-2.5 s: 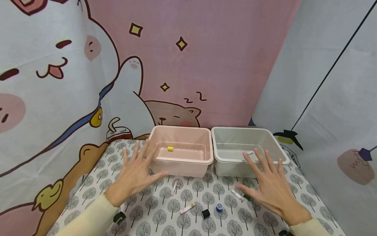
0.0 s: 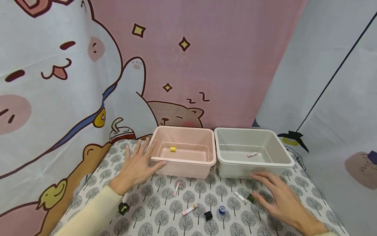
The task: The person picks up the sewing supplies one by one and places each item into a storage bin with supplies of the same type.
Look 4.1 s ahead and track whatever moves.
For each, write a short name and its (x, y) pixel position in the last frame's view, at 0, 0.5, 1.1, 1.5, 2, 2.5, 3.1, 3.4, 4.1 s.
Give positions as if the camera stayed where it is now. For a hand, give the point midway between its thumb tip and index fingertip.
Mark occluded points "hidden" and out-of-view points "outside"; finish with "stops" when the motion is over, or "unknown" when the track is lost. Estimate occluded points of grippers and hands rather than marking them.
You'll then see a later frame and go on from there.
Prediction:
dark green thread spool: (251, 198) (251, 198) (251, 198) (251, 198) (251, 198) (251, 197) (251, 195) (251, 193) (248, 186)
right hand: (256, 186) (256, 188) (255, 193) (254, 196) (253, 199) (253, 200) (253, 197) (254, 195) (251, 189)

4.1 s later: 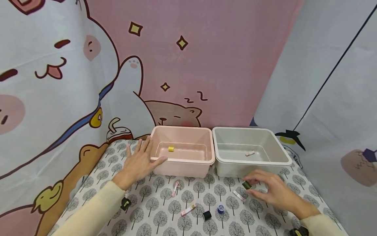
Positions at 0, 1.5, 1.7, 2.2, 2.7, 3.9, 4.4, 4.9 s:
dark green thread spool: (247, 185) (222, 147) (219, 142) (207, 133) (194, 129) (180, 128) (186, 155) (186, 155)
right hand: (249, 188) (226, 149) (223, 144) (210, 136) (197, 132) (183, 130) stops

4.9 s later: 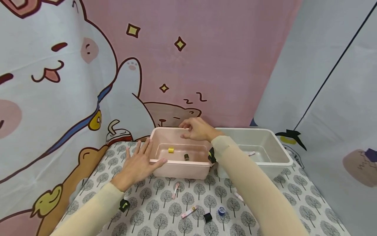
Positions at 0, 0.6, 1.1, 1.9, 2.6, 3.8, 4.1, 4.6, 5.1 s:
right hand: (184, 133) (187, 135) (191, 141) (203, 158) (216, 173) (234, 189) (235, 191) (238, 197) (240, 199)

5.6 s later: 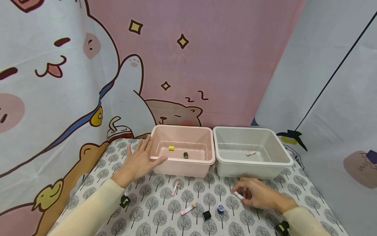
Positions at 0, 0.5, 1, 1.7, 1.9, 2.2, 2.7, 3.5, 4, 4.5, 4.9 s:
small white needle tube: (239, 195) (239, 194) (240, 191) (241, 184) (242, 182) (242, 177) (241, 170) (241, 151) (240, 143) (237, 137) (236, 133)
right hand: (240, 198) (241, 196) (243, 193) (245, 187) (245, 185) (246, 180) (244, 174) (245, 154) (245, 143) (243, 138) (241, 134)

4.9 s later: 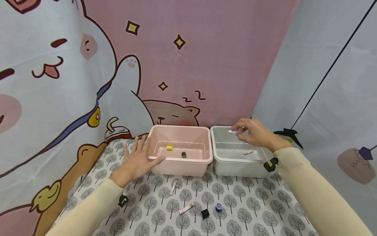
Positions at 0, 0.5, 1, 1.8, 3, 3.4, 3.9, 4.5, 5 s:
small white needle tube: (233, 132) (231, 130) (229, 128) (225, 154) stops
right hand: (238, 133) (236, 131) (234, 130) (234, 130) (238, 146) (238, 154) (236, 161) (235, 170) (234, 176)

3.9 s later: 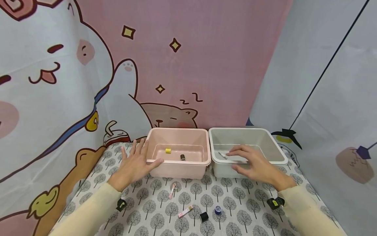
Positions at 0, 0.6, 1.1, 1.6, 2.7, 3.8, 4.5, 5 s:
blue thread spool: (218, 210) (218, 210) (218, 210) (218, 210) (218, 210) (218, 208) (216, 202) (214, 195)
right hand: (234, 162) (233, 172) (232, 178) (226, 191) (220, 206) (219, 211) (218, 205) (216, 197)

